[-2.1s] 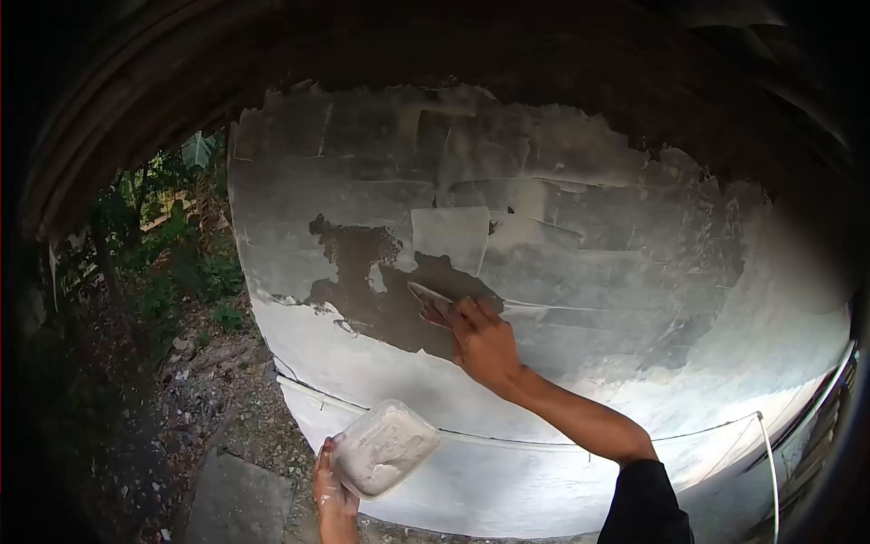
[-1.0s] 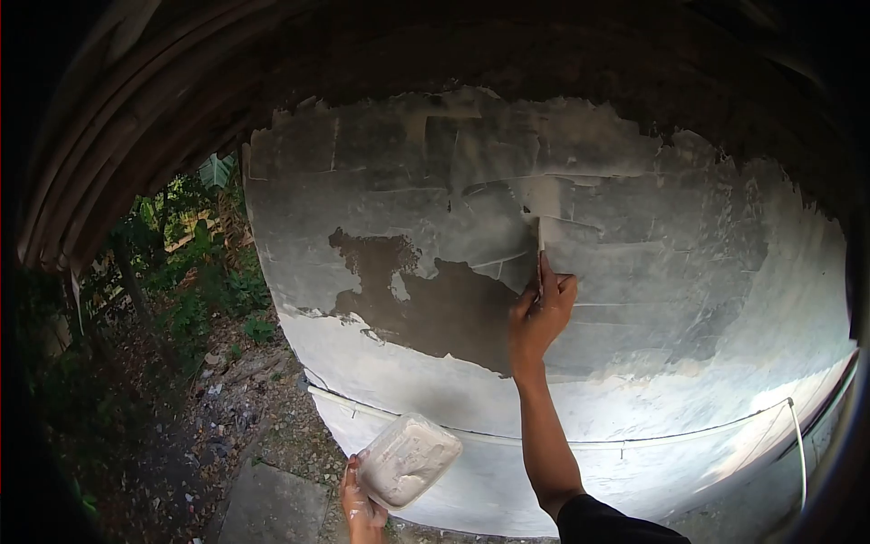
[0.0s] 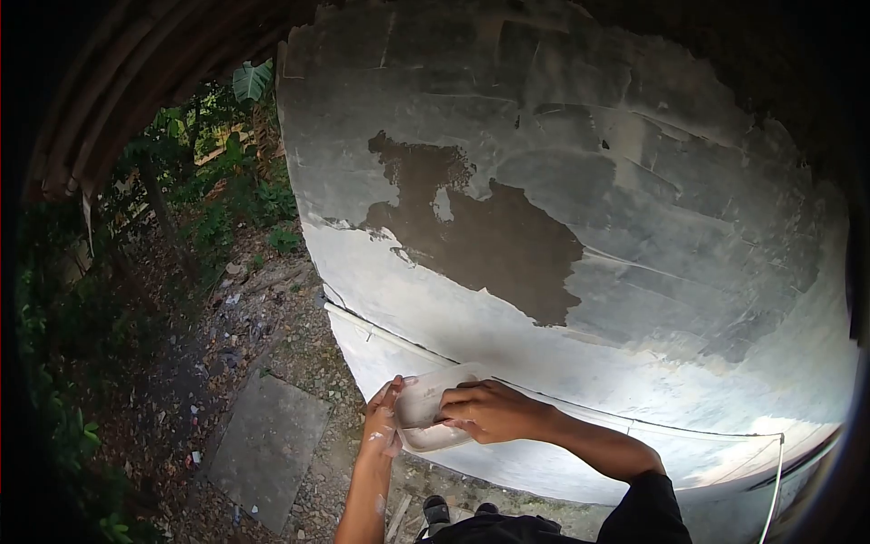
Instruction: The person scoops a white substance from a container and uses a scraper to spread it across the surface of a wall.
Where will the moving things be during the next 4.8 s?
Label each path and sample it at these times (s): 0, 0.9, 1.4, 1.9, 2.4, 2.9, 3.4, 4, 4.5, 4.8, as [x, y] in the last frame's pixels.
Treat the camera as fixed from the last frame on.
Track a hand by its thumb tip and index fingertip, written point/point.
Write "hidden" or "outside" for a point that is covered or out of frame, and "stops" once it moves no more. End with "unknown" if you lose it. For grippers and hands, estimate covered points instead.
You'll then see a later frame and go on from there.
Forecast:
white plastic putty container: [432, 404] [456, 419] [482, 429] [495, 425] [489, 429] [440, 388] [415, 409] [421, 418] [396, 363] [397, 378]
red plastic scraper: [440, 416] [477, 422] [497, 429] [516, 440] [511, 430] [421, 280] [314, 242] [301, 243] [354, 258] [311, 244]
left hand: [400, 382]/[410, 383] [414, 393]/[427, 399] [449, 396]/[459, 402] [456, 397]/[467, 403] [455, 405]/[462, 403] [381, 382]/[392, 380] [361, 417]/[374, 414] [367, 425]/[379, 423] [347, 371]/[359, 370] [350, 384]/[360, 382]
right hand: [456, 426]/[441, 416] [496, 423]/[481, 420] [518, 430]/[505, 425] [531, 437]/[516, 433] [521, 431]/[510, 427] [446, 267]/[433, 265] [312, 238]/[315, 235] [304, 236]/[307, 232] [356, 253]/[353, 244] [309, 241]/[311, 237]

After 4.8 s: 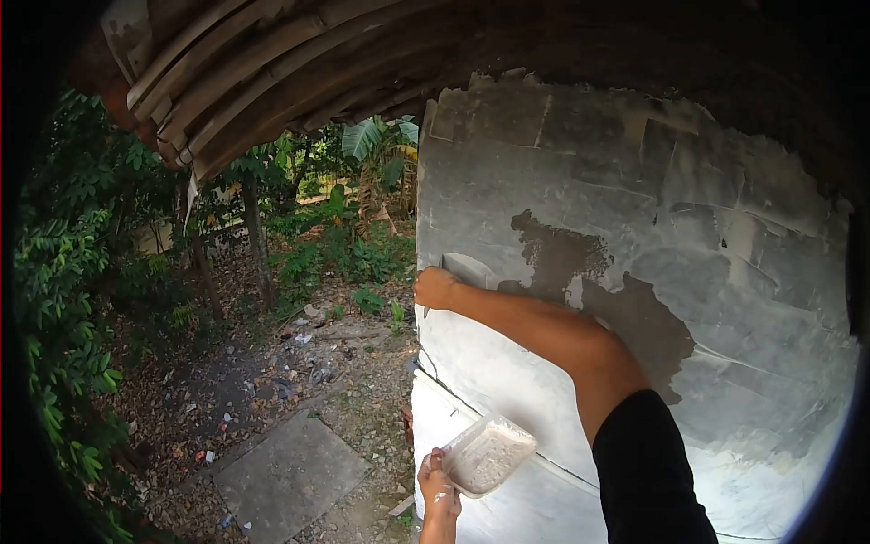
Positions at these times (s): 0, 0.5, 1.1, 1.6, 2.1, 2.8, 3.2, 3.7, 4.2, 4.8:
white plastic putty container: [487, 456] [501, 467] [527, 482] [507, 480] [512, 482] [514, 488] [498, 499] [488, 501] [507, 494] [505, 494]
red plastic scraper: [428, 306] [443, 318] [583, 302] [538, 296] [460, 328] [472, 305] [542, 347] [465, 290] [523, 331] [508, 336]
left hand: [435, 451]/[446, 452] [444, 455]/[459, 458] [470, 469]/[482, 474] [452, 472]/[458, 472] [463, 469]/[471, 471] [462, 474]/[473, 477] [443, 490]/[452, 490] [432, 491]/[441, 493] [447, 483]/[462, 486] [444, 480]/[456, 482]
right hand: [427, 302]/[430, 299] [450, 306]/[453, 304] [584, 346]/[585, 343] [549, 337]/[547, 331] [472, 319]/[475, 316] [468, 327]/[470, 324] [537, 374]/[539, 372] [464, 328]/[465, 323] [525, 358]/[528, 350] [532, 320]/[535, 320]

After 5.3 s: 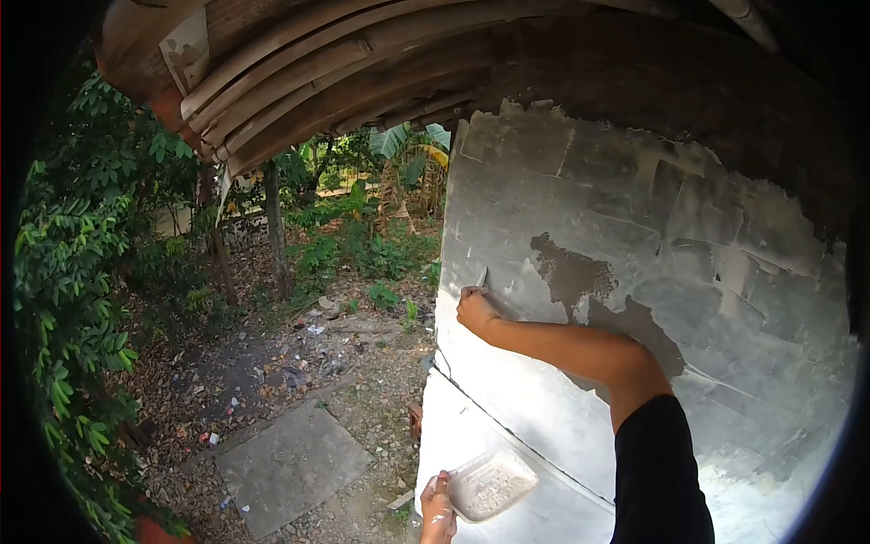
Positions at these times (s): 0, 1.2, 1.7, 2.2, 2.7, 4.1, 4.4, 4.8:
white plastic putty container: [489, 484] [535, 474] [560, 507] [569, 521] [580, 518] [538, 468] [482, 463] [500, 462]
red plastic scraper: [480, 283] [574, 293] [581, 488] [593, 509] [601, 520] [672, 401] [625, 396] [651, 428]
left hand: [443, 473]/[451, 474] [488, 460]/[498, 463] [532, 472]/[538, 478] [553, 486]/[557, 490] [563, 488]/[568, 490] [495, 456]/[503, 456] [441, 461]/[444, 454] [460, 450]/[466, 443]
right hand: [472, 313]/[474, 306] [583, 333]/[583, 323] [596, 493]/[583, 475] [601, 515]/[599, 506] [609, 526]/[602, 519] [643, 416]/[672, 399] [609, 414]/[625, 398] [631, 438]/[652, 425]

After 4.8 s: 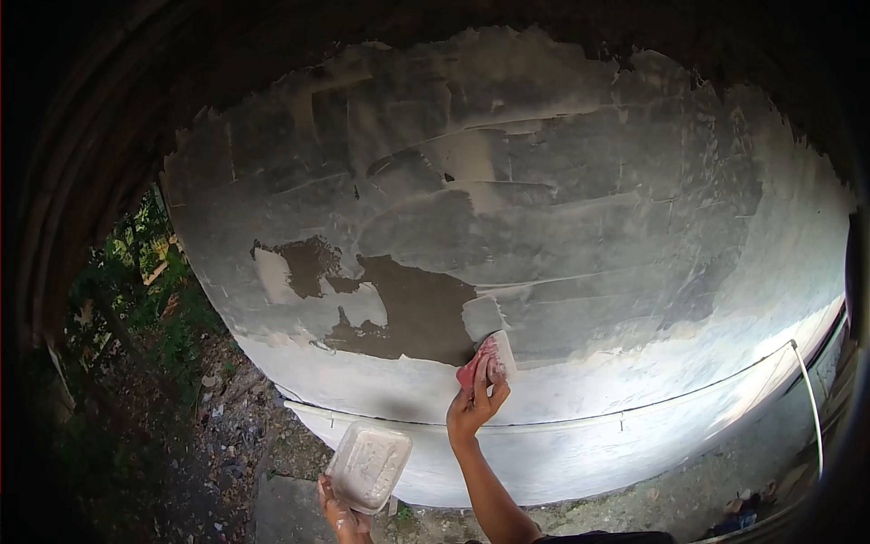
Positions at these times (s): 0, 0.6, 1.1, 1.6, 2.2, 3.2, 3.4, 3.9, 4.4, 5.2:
white plastic putty container: [368, 466] [368, 462] [371, 467] [412, 480] [426, 483] [374, 424] [368, 441] [358, 453] [363, 451] [374, 444]
red plastic scraper: [487, 362] [471, 375] [473, 370] [412, 472] [441, 502] [238, 320] [251, 271] [238, 299] [279, 305] [225, 247]
left hand: [323, 480]/[329, 467] [319, 469]/[333, 455] [320, 470]/[334, 461] [371, 460]/[386, 465] [381, 471]/[395, 472] [318, 439]/[332, 432] [314, 460]/[326, 453] [312, 471]/[323, 464] [318, 466]/[329, 462] [325, 455]/[337, 451]
right hand: [473, 382]/[485, 360] [452, 390]/[465, 373] [455, 388]/[468, 368] [429, 474]/[423, 469] [452, 498]/[439, 497] [246, 300]/[246, 298] [254, 289]/[257, 286] [243, 285]/[245, 280] [284, 284]/[286, 280] [228, 262]/[232, 261]

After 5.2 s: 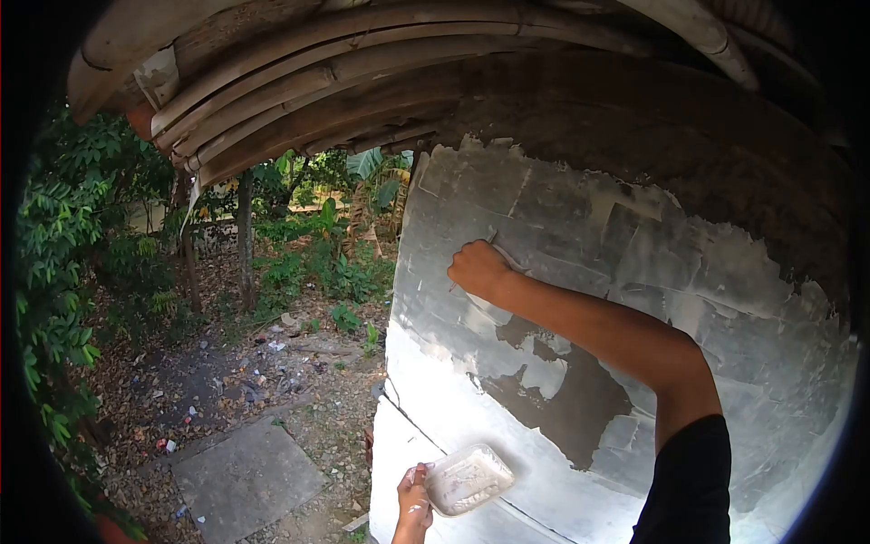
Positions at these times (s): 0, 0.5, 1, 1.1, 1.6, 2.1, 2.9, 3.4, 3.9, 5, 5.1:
white plastic putty container: [466, 479] [462, 480] [487, 482] [489, 480] [475, 495] [496, 483] [505, 468] [517, 465] [518, 467] [537, 473] [538, 474]
red plastic scraper: [473, 260] [461, 273] [576, 374] [603, 399] [444, 294] [597, 350] [551, 296] [547, 342] [602, 315] [609, 317] [587, 307]
left hand: [419, 462]/[429, 466] [413, 465]/[423, 470] [438, 465]/[448, 468] [440, 465]/[451, 468] [424, 482]/[435, 484] [448, 466]/[456, 470] [455, 450]/[465, 451] [467, 444]/[478, 446] [470, 447]/[479, 447] [491, 453]/[499, 455] [491, 455]/[498, 458]
right hand: [468, 273]/[471, 274] [464, 307]/[468, 306] [585, 417]/[587, 400] [606, 445]/[610, 428] [462, 287]/[464, 289] [600, 392]/[603, 383] [562, 342]/[563, 332] [567, 341]/[578, 333] [602, 361]/[604, 354] [628, 307]/[634, 305] [599, 294]/[606, 292]

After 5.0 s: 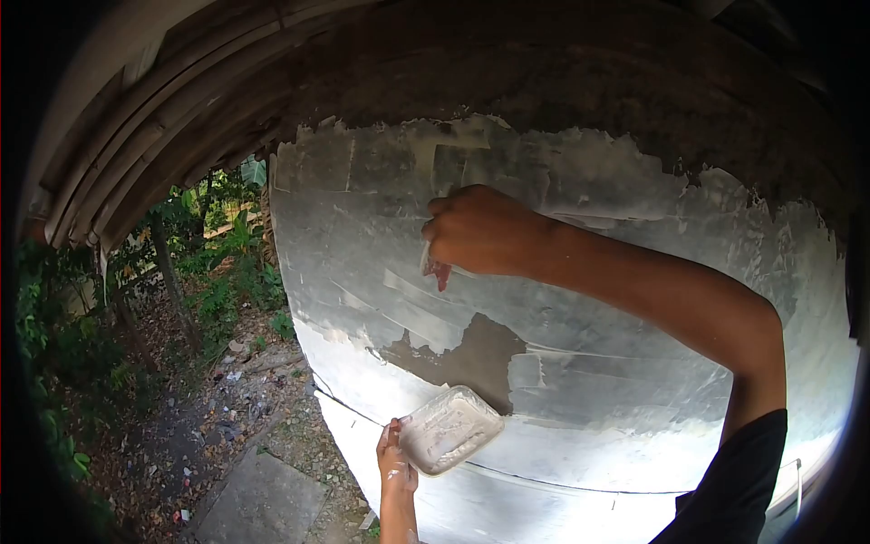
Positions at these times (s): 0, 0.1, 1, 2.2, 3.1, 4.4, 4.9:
white plastic putty container: [450, 430] [452, 430] [443, 428] [419, 454] [437, 461] [498, 519] [498, 509]
red plastic scraper: [436, 265] [416, 260] [593, 297] [517, 381] [522, 372] [504, 506] [523, 511]
left hand: [396, 421]/[406, 421] [397, 423]/[408, 423] [389, 425]/[402, 421] [367, 453]/[379, 453] [386, 458]/[398, 457] [480, 485]/[484, 491] [473, 482]/[475, 489]
right hand: [456, 250]/[463, 246] [427, 244]/[434, 239] [602, 312]/[595, 306] [529, 414]/[529, 404] [541, 409]/[536, 394] [520, 514]/[516, 504] [523, 521]/[518, 514]

